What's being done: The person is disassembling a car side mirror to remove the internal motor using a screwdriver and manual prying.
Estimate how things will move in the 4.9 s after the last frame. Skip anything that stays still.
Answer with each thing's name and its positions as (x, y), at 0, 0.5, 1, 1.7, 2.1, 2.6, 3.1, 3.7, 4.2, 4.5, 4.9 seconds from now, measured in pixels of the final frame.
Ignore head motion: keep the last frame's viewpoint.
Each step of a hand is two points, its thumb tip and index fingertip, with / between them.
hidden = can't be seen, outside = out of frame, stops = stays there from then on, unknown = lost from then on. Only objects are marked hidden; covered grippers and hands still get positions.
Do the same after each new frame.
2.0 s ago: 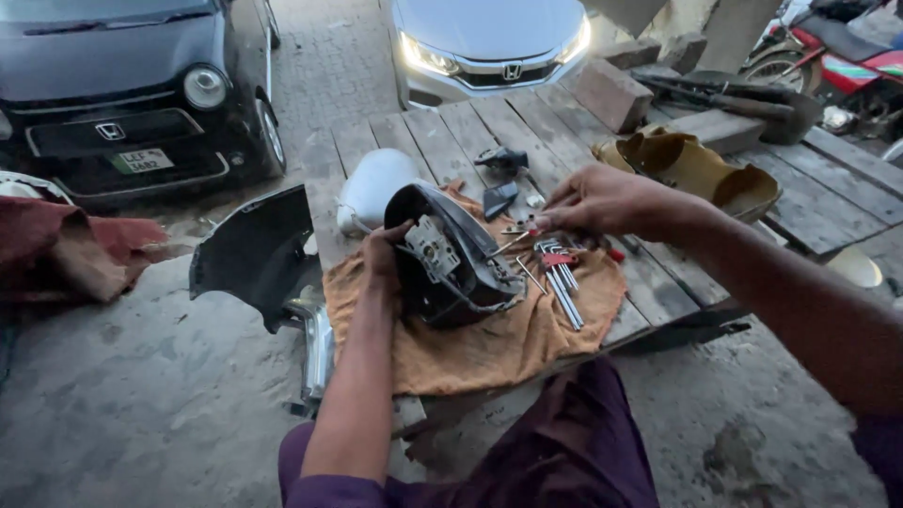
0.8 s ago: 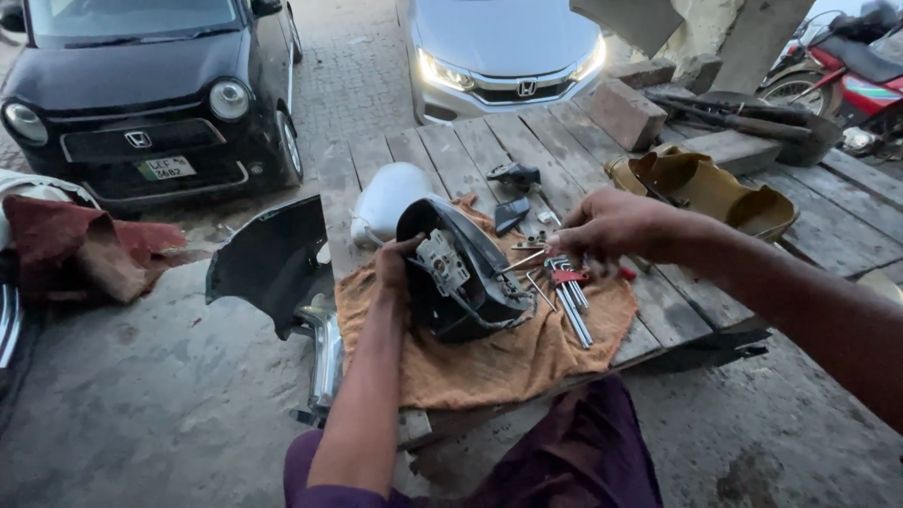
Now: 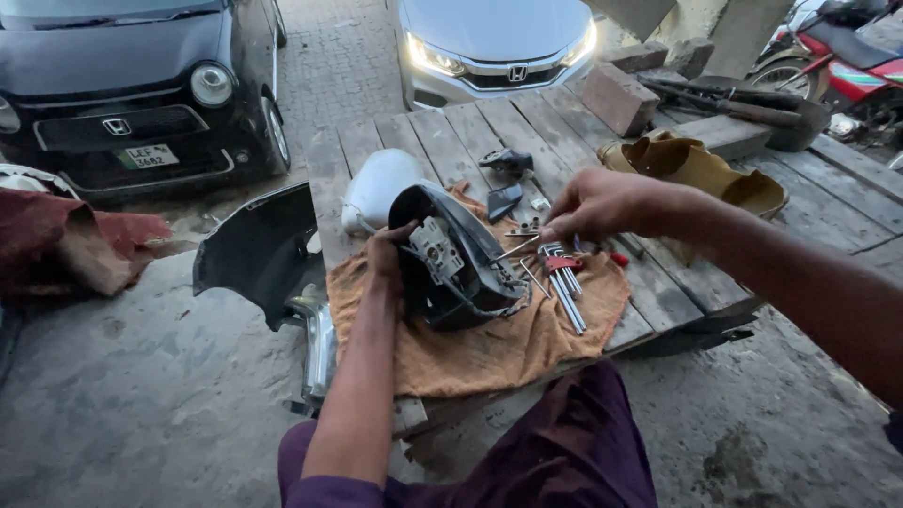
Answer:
red-handled screwdriver: (542, 236) (542, 228) (541, 225) (541, 229) (542, 231) (545, 222) (547, 226) (546, 228) (557, 232) (513, 252) (518, 247)
right hand: (545, 235)/(545, 239) (557, 239)/(529, 233) (540, 231)/(534, 225) (541, 220)/(553, 239) (546, 221)/(555, 239) (543, 235)/(537, 221) (554, 207)/(558, 229) (547, 216)/(549, 224) (566, 250)/(563, 243) (488, 266)/(495, 263) (486, 263)/(492, 257)

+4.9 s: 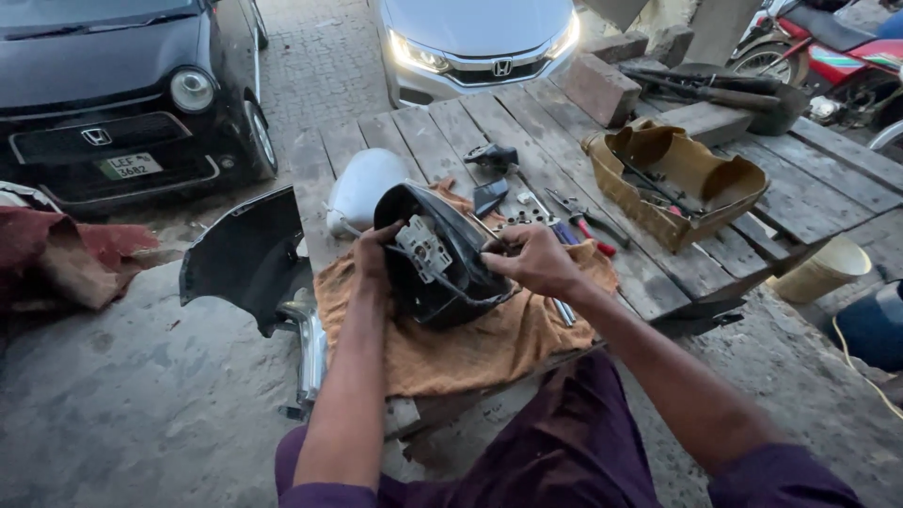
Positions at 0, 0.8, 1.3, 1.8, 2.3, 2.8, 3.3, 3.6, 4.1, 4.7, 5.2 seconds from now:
black side mirror housing with cable: (437, 258) (440, 257) (461, 216) (492, 198) (467, 216) (471, 214) (466, 222) (465, 227) (470, 222) (475, 197) (479, 223)
red-handled screwdriver: (505, 244) (552, 216) (547, 254) stops
mirror motor with light grey plate: (423, 248) (426, 248) (455, 212) (477, 190) hidden hidden hidden hidden hidden (476, 194) (482, 226)
left hand: (413, 222)/(408, 220) (413, 209)/(413, 215) (440, 163)/(433, 175) (475, 208)/(465, 129) (447, 228)/(469, 181) (474, 235)/(472, 174) (455, 251)/(474, 181) (453, 249)/(467, 186) (459, 252)/(471, 176) (444, 211)/(450, 195) (473, 220)/(463, 187)
right hand: (475, 261)/(481, 255) (542, 202)/(550, 199) (502, 193)/(501, 195) (485, 187)/(493, 193) (457, 236)/(471, 214) (467, 232)/(475, 217) (464, 219)/(473, 232) (468, 224)/(474, 234) (477, 209)/(480, 222) (498, 179)/(476, 184) (502, 200)/(498, 229)

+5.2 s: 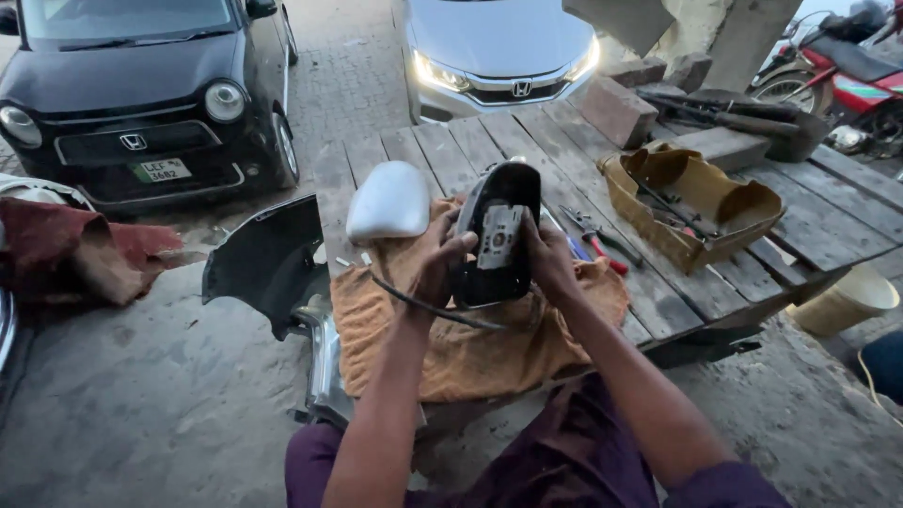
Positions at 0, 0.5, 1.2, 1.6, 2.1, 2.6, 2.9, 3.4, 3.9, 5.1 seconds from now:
black side mirror housing with cable: (495, 234) (488, 224) (483, 225) (479, 225) (427, 218) (423, 213) (398, 219) (416, 200) (424, 205) (444, 223)
mirror motor with light grey plate: (498, 237) (492, 227) (489, 225) (488, 224) (427, 219) (421, 214) (394, 208) (416, 196) (425, 210) (445, 223)
left hand: (490, 230)/(482, 199) (478, 227)/(461, 198) (472, 225)/(463, 200) (479, 233)/(453, 201) (407, 231)/(398, 195) (397, 213)/(391, 178) (338, 178)/(392, 168) (371, 170)/(363, 137) (390, 236)/(377, 147) (421, 200)/(412, 189)
right hand: (519, 213)/(513, 242) (519, 246)/(531, 228) (462, 252)/(506, 207) (469, 254)/(501, 198) (465, 239)/(463, 221) (460, 236)/(455, 215) (455, 274)/(442, 231) (461, 295)/(449, 245) (457, 298)/(455, 233) (470, 273)/(465, 242)

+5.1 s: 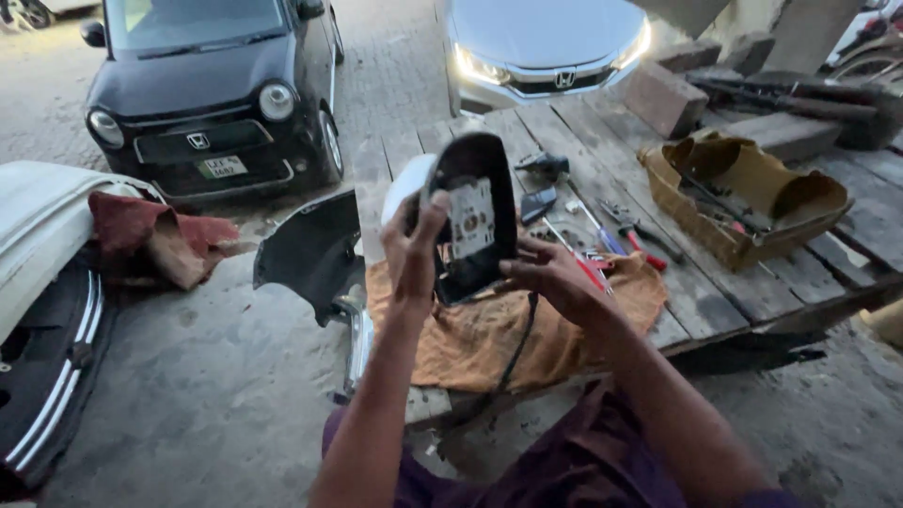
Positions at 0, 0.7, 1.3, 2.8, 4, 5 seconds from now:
red-handled screwdriver: (578, 260) (578, 260) (578, 260) (547, 229) (538, 234) (542, 220)
mirror motor with light grey plate: (471, 217) (488, 211) (485, 208) (475, 229) (476, 236) (476, 224)
left hand: (446, 194)/(440, 184) (471, 210)/(448, 192) (470, 219)/(439, 188) (473, 217)/(455, 184) (471, 232)/(450, 192) (473, 213)/(455, 195)
right hand: (496, 267)/(493, 236) (465, 246)/(507, 207) (462, 239)/(503, 204) (526, 246)/(526, 221) (530, 251)/(520, 237) (538, 214)/(539, 225)

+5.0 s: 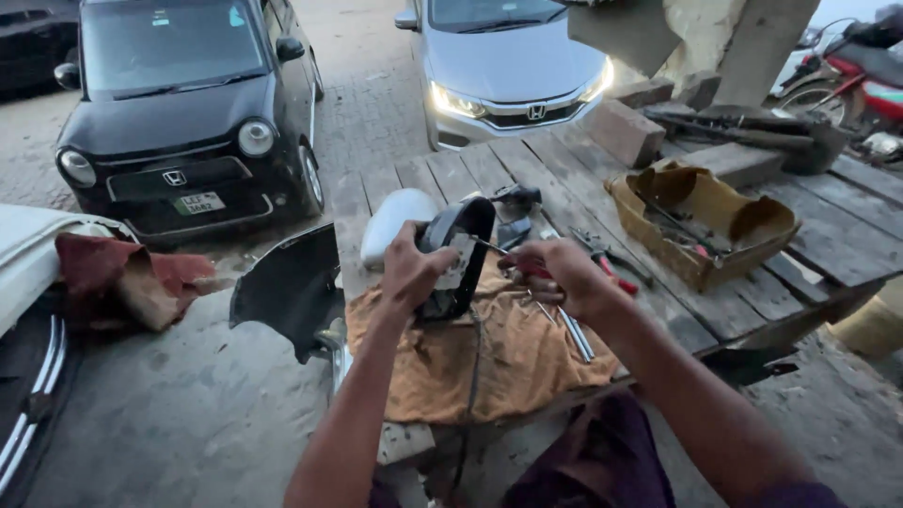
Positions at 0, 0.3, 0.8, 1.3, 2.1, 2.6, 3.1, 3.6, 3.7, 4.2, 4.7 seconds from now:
red-handled screwdriver: (515, 258) (508, 257) (504, 250) (497, 243) (499, 245) (502, 244) (503, 243) (525, 245) (520, 232) (473, 223) (479, 219)
right hand: (513, 251)/(515, 261) (509, 248)/(504, 260) (514, 242)/(514, 259) (492, 253)/(492, 234) (499, 245)/(497, 234) (506, 242)/(502, 254) (504, 241)/(504, 230) (512, 263)/(509, 242) (489, 258)/(492, 244) (449, 240)/(445, 233) (459, 241)/(464, 247)

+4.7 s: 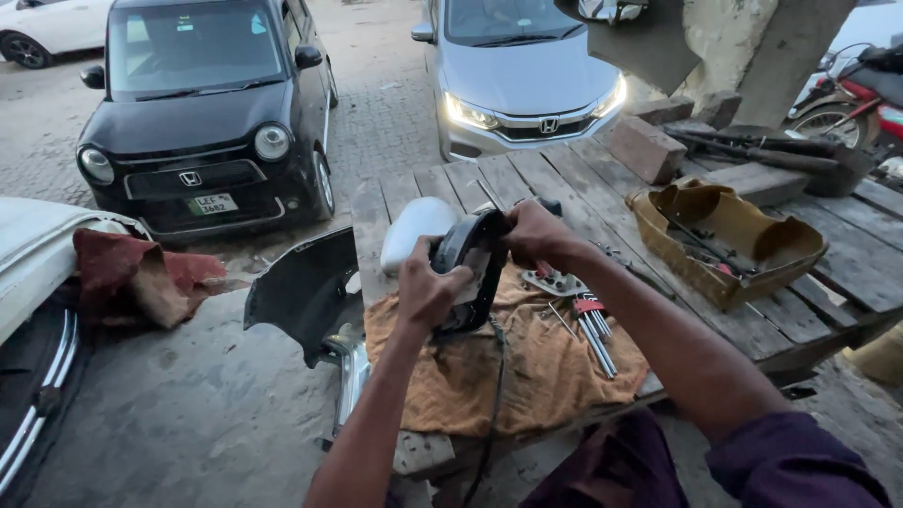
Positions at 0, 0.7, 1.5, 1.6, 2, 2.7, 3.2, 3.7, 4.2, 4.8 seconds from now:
red-handled screwdriver: (511, 227) (503, 233) (526, 212) (564, 215) (623, 278) (612, 291) (593, 312) (593, 312) (593, 312) hidden
mirror motor with light grey plate: (471, 274) (470, 271) (457, 265) (454, 267) (471, 275) (473, 268) (481, 261) (504, 255) (519, 255) (541, 252)
left hand: (467, 267)/(448, 244) (465, 262)/(446, 242) (448, 255)/(428, 245) (441, 255)/(426, 242) (461, 265)/(450, 243) (475, 249)/(458, 239) (485, 241)/(457, 236) (489, 239)/(458, 234) (466, 271)/(440, 248) (473, 259)/(444, 240)
right hand: (485, 248)/(490, 255) (478, 229)/(486, 241) (499, 220)/(508, 226) (540, 215)/(542, 218) (610, 236)/(612, 237) (512, 258)/(529, 252) (452, 271)/(490, 249) (483, 251)/(500, 241) (512, 227)/(520, 232) (519, 254)/(533, 248)

